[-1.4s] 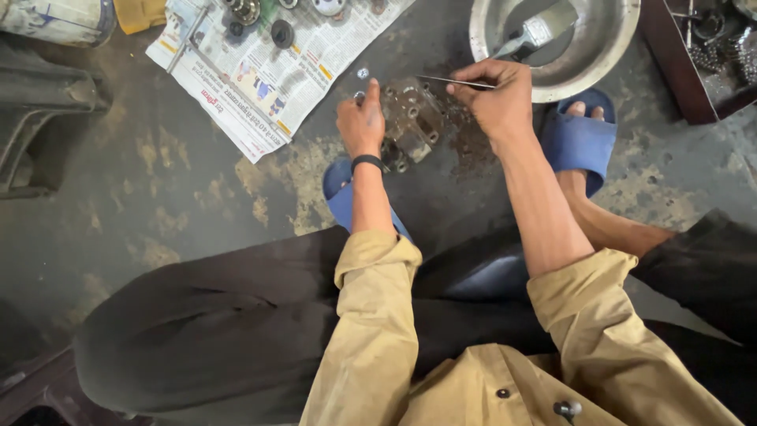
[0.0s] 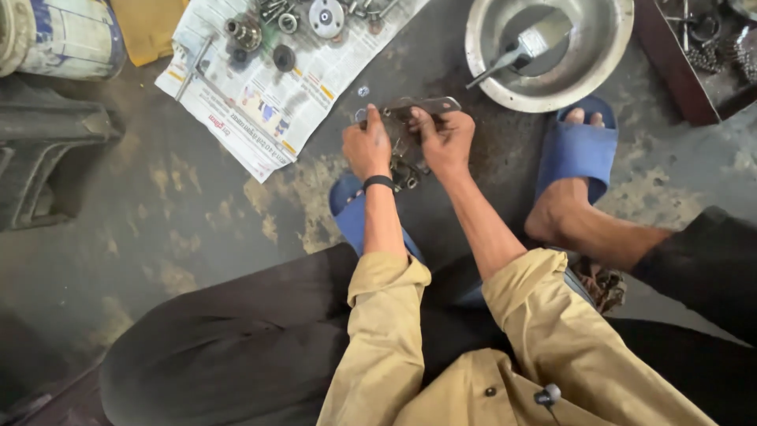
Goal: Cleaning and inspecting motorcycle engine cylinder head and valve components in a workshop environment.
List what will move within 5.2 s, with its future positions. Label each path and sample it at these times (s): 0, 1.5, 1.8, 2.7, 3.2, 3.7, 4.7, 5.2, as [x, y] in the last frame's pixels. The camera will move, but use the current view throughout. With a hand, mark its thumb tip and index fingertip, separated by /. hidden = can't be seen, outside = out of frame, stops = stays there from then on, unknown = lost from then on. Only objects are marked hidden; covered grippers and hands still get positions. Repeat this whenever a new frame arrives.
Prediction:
grimy metal cylinder head: [402, 144] [414, 143] [417, 139] [433, 136] [429, 134] [430, 135] [431, 134] [419, 146]
flat steel scraper blade: [423, 106] [423, 89] [425, 89] [460, 70] [445, 73] [445, 76] [450, 73] [423, 105]
left hand: [374, 108]/[372, 132] [378, 101]/[391, 132] [386, 99]/[398, 128] [444, 145]/[423, 127] [441, 141]/[433, 122] [441, 141]/[433, 124] [443, 143]/[433, 128] [433, 136]/[428, 121]
right hand: [415, 110]/[413, 111] [414, 102]/[420, 77] [419, 105]/[423, 95] [437, 93]/[444, 85] [422, 98]/[427, 90] [425, 102]/[428, 97] [429, 95]/[434, 96] [410, 130]/[413, 125]

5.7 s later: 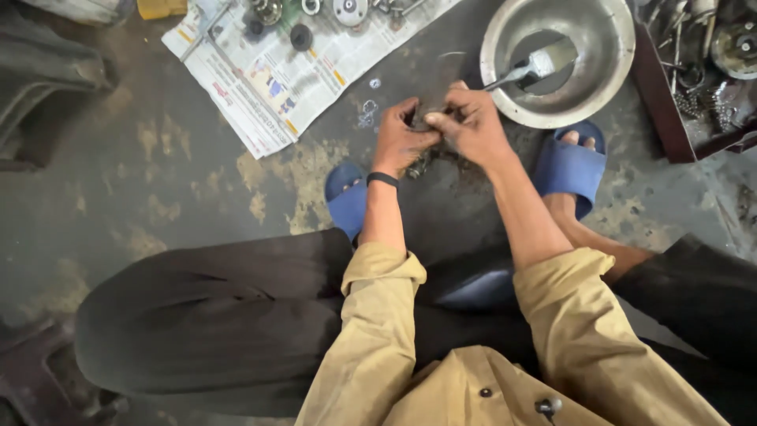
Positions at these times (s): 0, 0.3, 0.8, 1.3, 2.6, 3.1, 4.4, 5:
grimy metal cylinder head: [425, 135] [430, 121] [434, 108] [466, 124] [441, 138] [441, 129] stops
flat steel scraper blade: [442, 83] [491, 72] [464, 135] [483, 126] [477, 188] [480, 173] [477, 149] [485, 155]
left hand: [442, 129]/[438, 108] [447, 123]/[422, 117] [455, 119]/[436, 111] [469, 149]/[440, 83] [478, 89]/[466, 106] [476, 85]/[464, 108] [457, 81]/[459, 103] [454, 78]/[459, 101]
right hand: [429, 119]/[437, 115] [488, 81]/[479, 71] [470, 133]/[467, 123] [455, 137]/[480, 102] [471, 196]/[475, 182] [475, 181]/[480, 169] [470, 151]/[477, 138] [476, 156]/[478, 142]

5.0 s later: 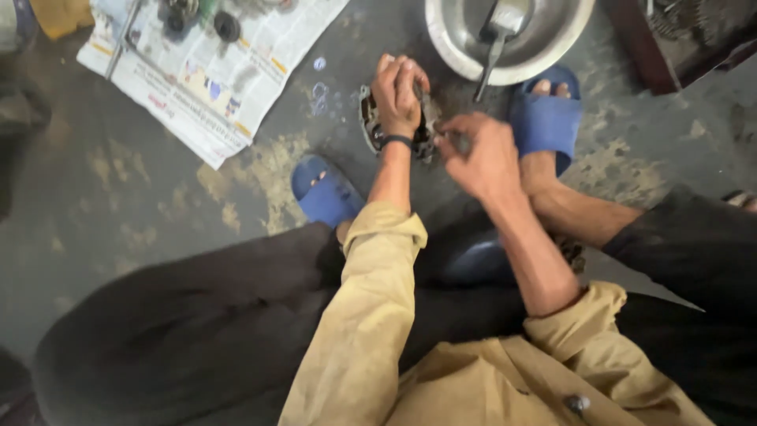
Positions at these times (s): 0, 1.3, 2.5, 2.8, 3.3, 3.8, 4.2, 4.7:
flat steel scraper blade: [451, 140] [445, 136] [417, 148] [413, 139] [409, 141] [419, 132] [441, 127] [401, 136]
left hand: [407, 66]/[417, 88] [395, 57]/[407, 91] [375, 81]/[376, 80] [371, 77]/[376, 78] [385, 77]/[386, 76] [387, 77]/[388, 76] [386, 86]/[386, 84] [390, 83]/[391, 68]
right hand: [441, 142]/[441, 127] [437, 142]/[438, 123] [414, 165]/[412, 155] [414, 156]/[409, 146] [407, 155]/[405, 144] [427, 142]/[429, 133] [439, 131]/[436, 121] [406, 155]/[403, 148]

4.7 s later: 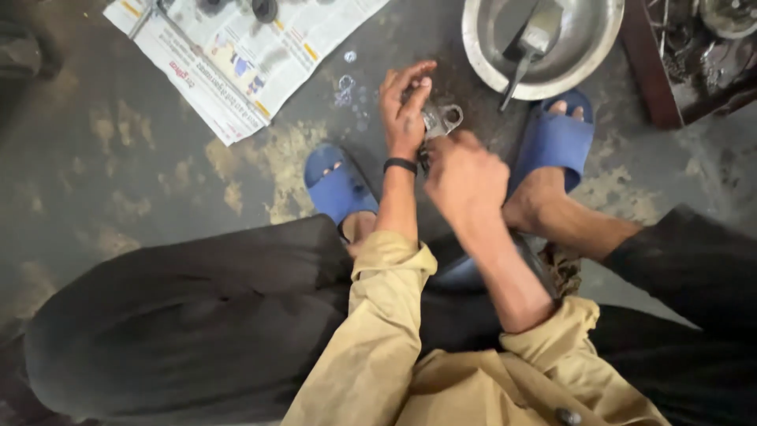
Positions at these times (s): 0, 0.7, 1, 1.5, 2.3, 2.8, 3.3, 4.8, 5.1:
grimy metal cylinder head: [435, 125] [402, 140] [409, 128] [426, 110] [431, 99] [439, 104] [435, 103] [424, 103] [426, 107]
flat steel scraper blade: [435, 137] [429, 160] [419, 144] [422, 128] [431, 122] [432, 129] [429, 127] stops
left hand: [428, 80]/[432, 65] [377, 102]/[381, 106] [398, 104]/[397, 109] [396, 94]/[406, 113] [403, 84]/[403, 98] [405, 85]/[404, 102] [397, 87]/[398, 108] [393, 77]/[400, 99] [397, 79]/[404, 103]
right hand: [438, 158]/[436, 150] [422, 167]/[421, 150] [416, 149]/[415, 141] [418, 130]/[421, 122] [430, 124]/[424, 129] [428, 130]/[429, 131] [424, 127]/[422, 128] [419, 129]/[425, 124] [420, 134]/[424, 123]

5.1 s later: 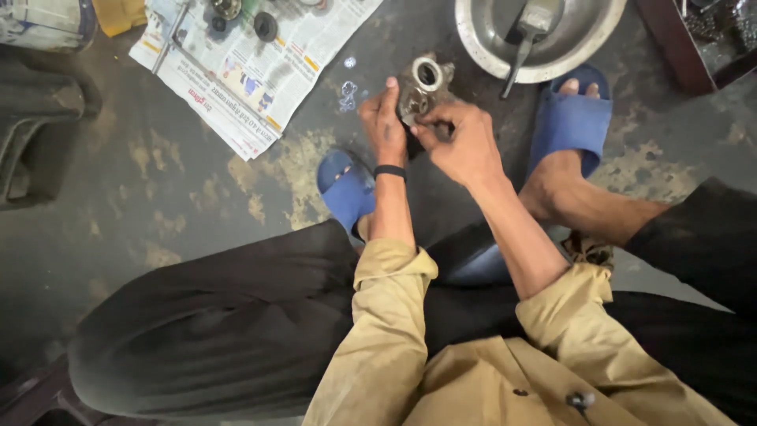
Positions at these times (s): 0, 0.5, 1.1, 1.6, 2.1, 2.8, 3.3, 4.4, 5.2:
grimy metal cylinder head: [426, 99] [432, 94] [435, 90] [422, 121] [429, 121] [420, 116] [421, 118] [407, 99] [410, 95]
flat steel scraper blade: [426, 127] [424, 130] [435, 124] [427, 145] [450, 115] [445, 103] [440, 103] [448, 52] [474, 59]
left hand: [393, 76]/[403, 99] [392, 72]/[394, 104] [398, 75]/[408, 96] [395, 75]/[414, 86] [411, 69]/[413, 100] [378, 60]/[376, 57] [424, 145]/[435, 91] [414, 124]/[407, 74] [423, 121]/[408, 72]
right hand: [418, 130]/[422, 118] [420, 137]/[425, 123] [426, 121]/[429, 123] [418, 154]/[420, 149] [440, 121]/[439, 103] [439, 127]/[446, 83] [456, 120]/[450, 93] [429, 72]/[437, 76] [449, 64]/[447, 80]

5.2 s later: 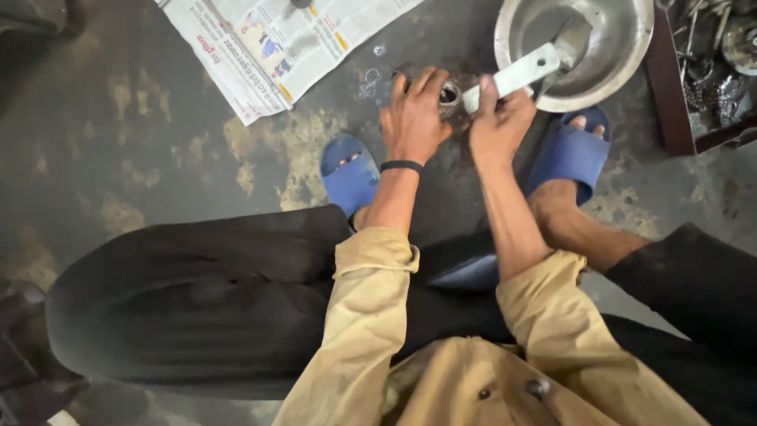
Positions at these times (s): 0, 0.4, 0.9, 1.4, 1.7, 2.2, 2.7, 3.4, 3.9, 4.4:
flat steel scraper blade: [511, 78] [488, 80] [465, 58] [471, 70] [486, 63] [499, 68] [478, 67] [483, 65] [500, 62] [488, 76]
left hand: [443, 128]/[442, 76] [447, 126]/[441, 76] [433, 125]/[446, 79] [435, 124]/[450, 81] [439, 132]/[451, 89] [436, 131]/[449, 85] [439, 135]/[446, 89] [439, 131]/[449, 90] [426, 132]/[437, 87] [423, 125]/[433, 83]
right hand: [485, 77]/[479, 93] [469, 84]/[466, 92] [455, 78]/[479, 86] [464, 86]/[470, 86] [470, 85]/[478, 95] [477, 85]/[480, 95] [465, 88]/[470, 96] [468, 90]/[466, 94] [473, 83]/[472, 84] [472, 94]/[474, 85]

